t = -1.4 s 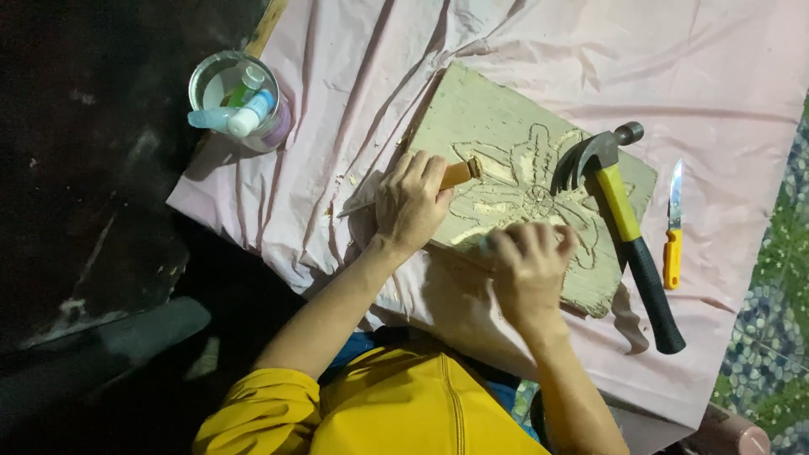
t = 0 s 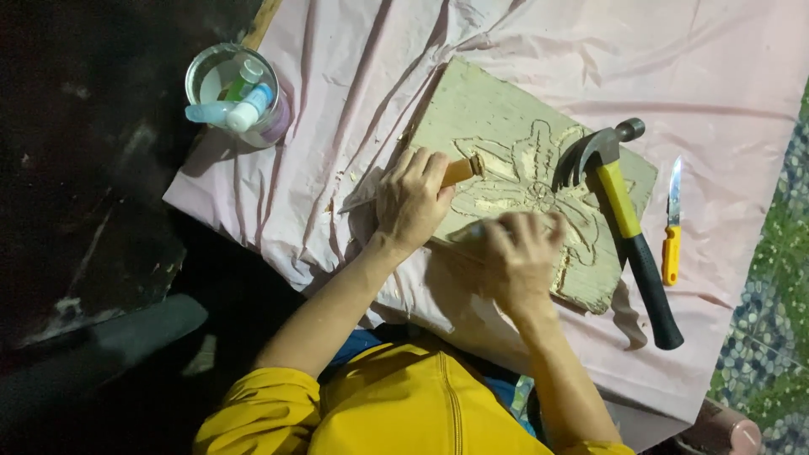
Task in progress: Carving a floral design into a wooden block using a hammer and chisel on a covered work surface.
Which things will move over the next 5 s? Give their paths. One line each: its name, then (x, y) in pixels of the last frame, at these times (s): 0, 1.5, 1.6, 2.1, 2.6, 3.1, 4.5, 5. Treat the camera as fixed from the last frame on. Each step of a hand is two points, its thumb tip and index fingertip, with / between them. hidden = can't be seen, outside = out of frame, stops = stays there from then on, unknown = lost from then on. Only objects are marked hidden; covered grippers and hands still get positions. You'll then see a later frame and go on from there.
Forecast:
folded blue sandpaper: (488, 231) (505, 230) (486, 243) (498, 240) (475, 240) (489, 241) (512, 231) (542, 249)
right hand: (488, 230)/(486, 227) (505, 231)/(498, 229) (476, 251)/(475, 246) (488, 242)/(490, 235) (470, 238)/(467, 238) (481, 249)/(478, 249) (501, 230)/(501, 230) (514, 228)/(514, 233)

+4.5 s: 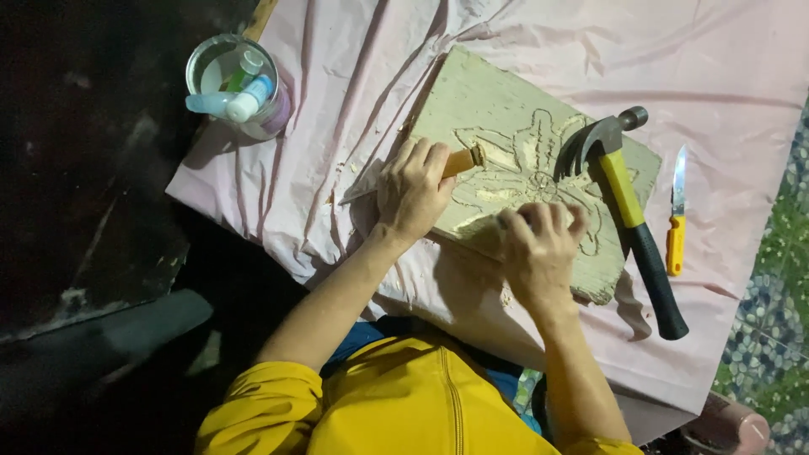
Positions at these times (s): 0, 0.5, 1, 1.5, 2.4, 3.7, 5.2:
chisel with wooden handle: (415, 178) (413, 176) (427, 206) (401, 199) (404, 180) (422, 205) (405, 184)
folded blue sandpaper: (513, 221) (543, 238) (573, 255) (495, 244) (505, 229) (586, 265) (488, 235)
left hand: (450, 174)/(444, 157) (448, 174)/(444, 156) (474, 218)/(467, 192) (442, 198)/(436, 177) (435, 171)/(431, 161) (463, 220)/(463, 199) (442, 184)/(434, 167)
right hand: (502, 220)/(502, 219) (515, 218)/(515, 223) (570, 256)/(569, 247) (483, 251)/(487, 235) (493, 235)/(499, 226) (582, 263)/(587, 260) (477, 240)/(479, 235)

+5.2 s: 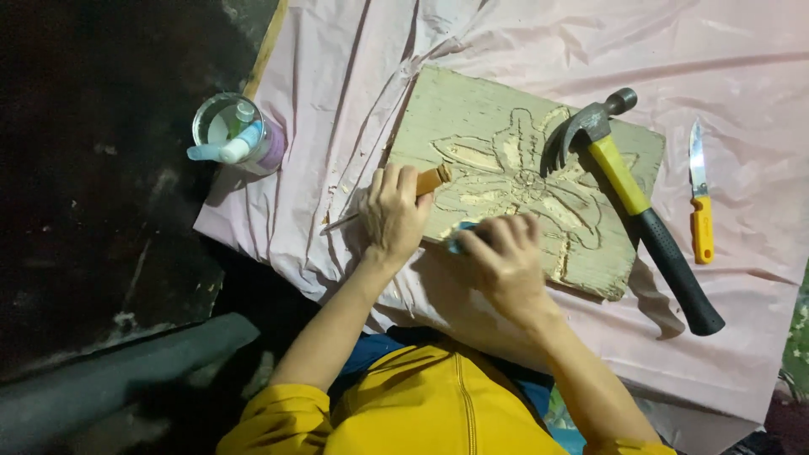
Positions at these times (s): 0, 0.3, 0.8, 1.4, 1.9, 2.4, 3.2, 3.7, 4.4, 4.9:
chisel with wooden handle: (392, 198) (390, 202) (390, 202) (387, 203) (388, 202) (387, 203) (387, 203) (388, 202) (420, 213) (405, 221)
folded blue sandpaper: (469, 238) (484, 224) (490, 230) (489, 221) (499, 226) (481, 225) (481, 225) (477, 229) (741, 209) (691, 159)
left hand: (429, 194)/(416, 179) (421, 193)/(413, 185) (417, 193)/(413, 185) (417, 192)/(413, 187) (420, 189)/(414, 185) (419, 190)/(411, 189) (419, 190)/(410, 187) (420, 191)/(412, 186) (475, 221)/(455, 192) (446, 232)/(442, 199)
right hand: (459, 244)/(459, 238) (478, 227)/(475, 222) (480, 242)/(484, 234) (479, 234)/(481, 221) (493, 237)/(495, 231) (471, 238)/(472, 226) (476, 231)/(474, 227) (477, 237)/(471, 233) (733, 205)/(740, 193) (693, 160)/(701, 172)

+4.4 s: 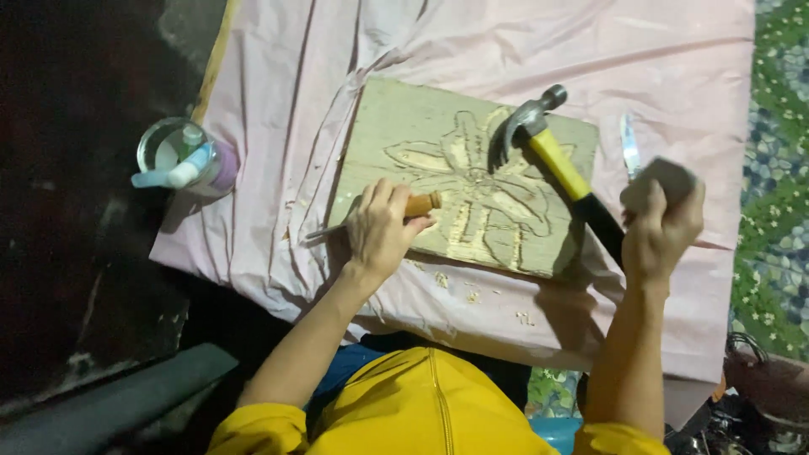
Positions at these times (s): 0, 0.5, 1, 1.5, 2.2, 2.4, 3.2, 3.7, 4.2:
chisel with wooden handle: (378, 219) (365, 228) (359, 222) (365, 228) (379, 225) (377, 225) (370, 160) (340, 176) (337, 192)
claw hammer with yellow and black handle: (580, 192) (580, 192) (580, 192) (580, 192) (580, 192) (580, 192) (584, 186) (577, 195) (434, 151)
folded blue sandpaper: (665, 185) (624, 145) (605, 149) stops
left hand: (432, 222)/(410, 195) (406, 235)/(398, 203) (396, 221)/(391, 203) (388, 231)/(399, 202) (423, 232)/(408, 204) (403, 231)/(410, 210) (367, 138)/(375, 129) (320, 150)/(345, 160) (338, 170)/(338, 172)
right hand: (658, 182)/(662, 170) (624, 145)/(633, 155) (558, 170)/(592, 152) (552, 173)/(585, 159) (552, 171)/(583, 156) (553, 172)/(583, 158) (551, 170)/(580, 172) (557, 179)/(558, 184) (376, 163)/(372, 148)

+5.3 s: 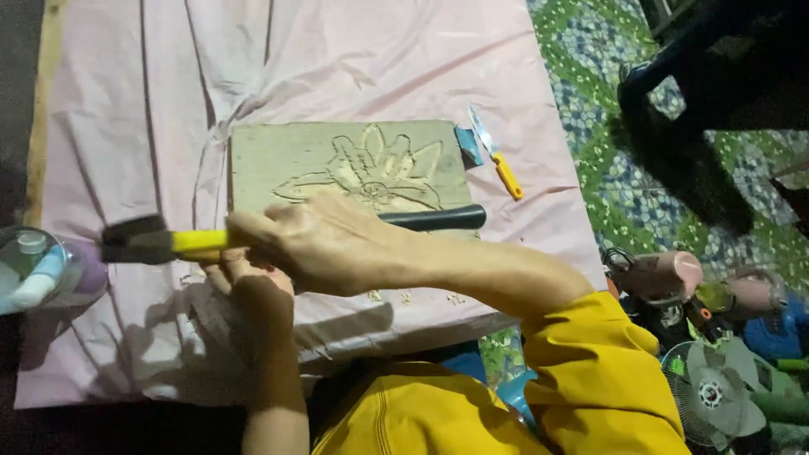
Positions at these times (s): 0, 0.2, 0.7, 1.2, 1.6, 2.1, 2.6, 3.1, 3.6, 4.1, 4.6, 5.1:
chisel with wooden handle: (253, 263) (242, 258) (243, 259) (233, 263) (244, 253) (252, 238) (308, 207) (351, 182) (393, 198) (423, 231) stops
claw hammer with yellow and black handle: (291, 231) (290, 216) (279, 217) (275, 209) (305, 192) (315, 175) (446, 221) (498, 257) (501, 254) (519, 291) (529, 280) (531, 275)
left hand: (222, 237)/(216, 246) (239, 229)/(233, 226) (243, 240)/(229, 237) (226, 242)/(234, 250) (252, 233)/(254, 247) (255, 218)/(253, 225) (320, 207)/(322, 192) (370, 187)/(373, 171) (422, 191)/(425, 162) (451, 231)/(448, 213) (457, 234)/(444, 207) (455, 228)/(446, 204)
right hand: (259, 260)/(252, 242) (254, 239)/(235, 225) (237, 233)/(209, 224) (210, 231)/(202, 221) (246, 211)/(243, 199) (277, 185)/(262, 158) (433, 227)/(429, 223) (491, 251)/(487, 261) (488, 238)/(483, 234) (516, 264)/(511, 266) (529, 252)/(519, 254) (532, 248)/(521, 248)

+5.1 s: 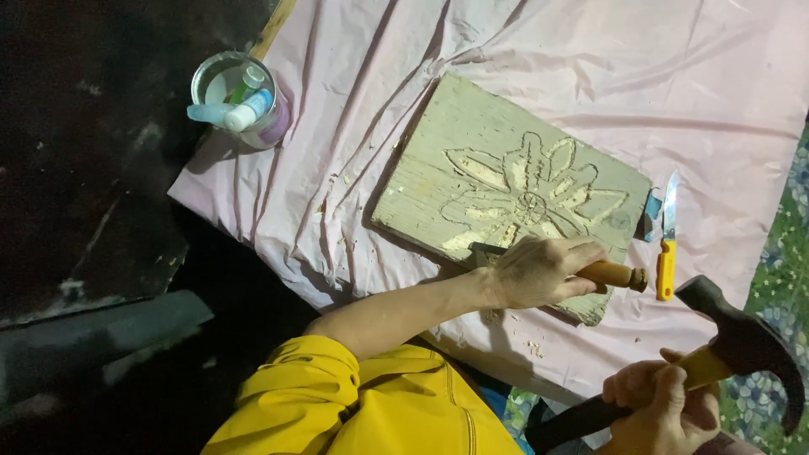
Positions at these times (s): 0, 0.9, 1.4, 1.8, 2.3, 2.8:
chisel with wooden handle: (560, 264) (550, 260) (545, 255) (534, 249) (540, 179) (479, 162)
claw hammer with yellow and black handle: (651, 389) (622, 374) (631, 373) (619, 358) (673, 278) (667, 255)
left hand: (594, 287)/(603, 259) (585, 285)/(588, 258) (580, 277)/(583, 252) (568, 266)/(571, 245) (570, 181)/(572, 172) (520, 170)/(506, 173)
right hand: (674, 367)/(660, 357) (641, 347)/(627, 354) (654, 347)/(636, 352) (628, 328)/(617, 335) (664, 236)/(665, 254) (648, 220)/(644, 236)

